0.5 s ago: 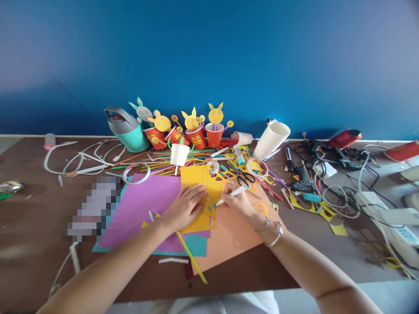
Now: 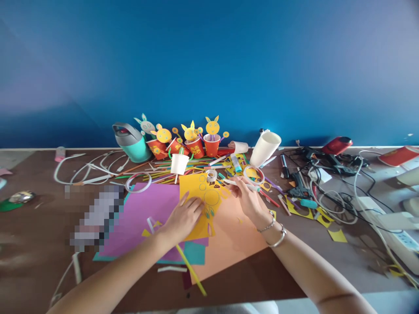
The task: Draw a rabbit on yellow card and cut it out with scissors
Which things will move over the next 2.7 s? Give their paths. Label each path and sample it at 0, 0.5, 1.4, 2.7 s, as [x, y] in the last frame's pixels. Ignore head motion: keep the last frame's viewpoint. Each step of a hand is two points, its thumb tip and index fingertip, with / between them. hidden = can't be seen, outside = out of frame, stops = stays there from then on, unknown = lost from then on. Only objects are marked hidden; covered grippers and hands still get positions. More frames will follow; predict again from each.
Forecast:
white marker pen with green end: [238, 183] [232, 191] hidden [233, 198]
yellow card sheet: [199, 203] [200, 212] [204, 214] [204, 214]
left hand: [199, 211]/[206, 206] [207, 218]/[211, 211] [212, 232]/[221, 217] [213, 227]/[214, 212]
right hand: [235, 178]/[232, 185] [222, 185]/[224, 191] unknown

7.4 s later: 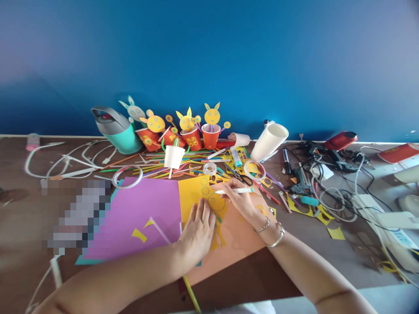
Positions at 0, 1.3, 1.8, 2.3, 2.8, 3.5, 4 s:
right hand: [225, 183]/[230, 190] [226, 191]/[233, 195] [225, 189]/[231, 195] [227, 188]/[232, 193] [228, 190]/[235, 193] unknown

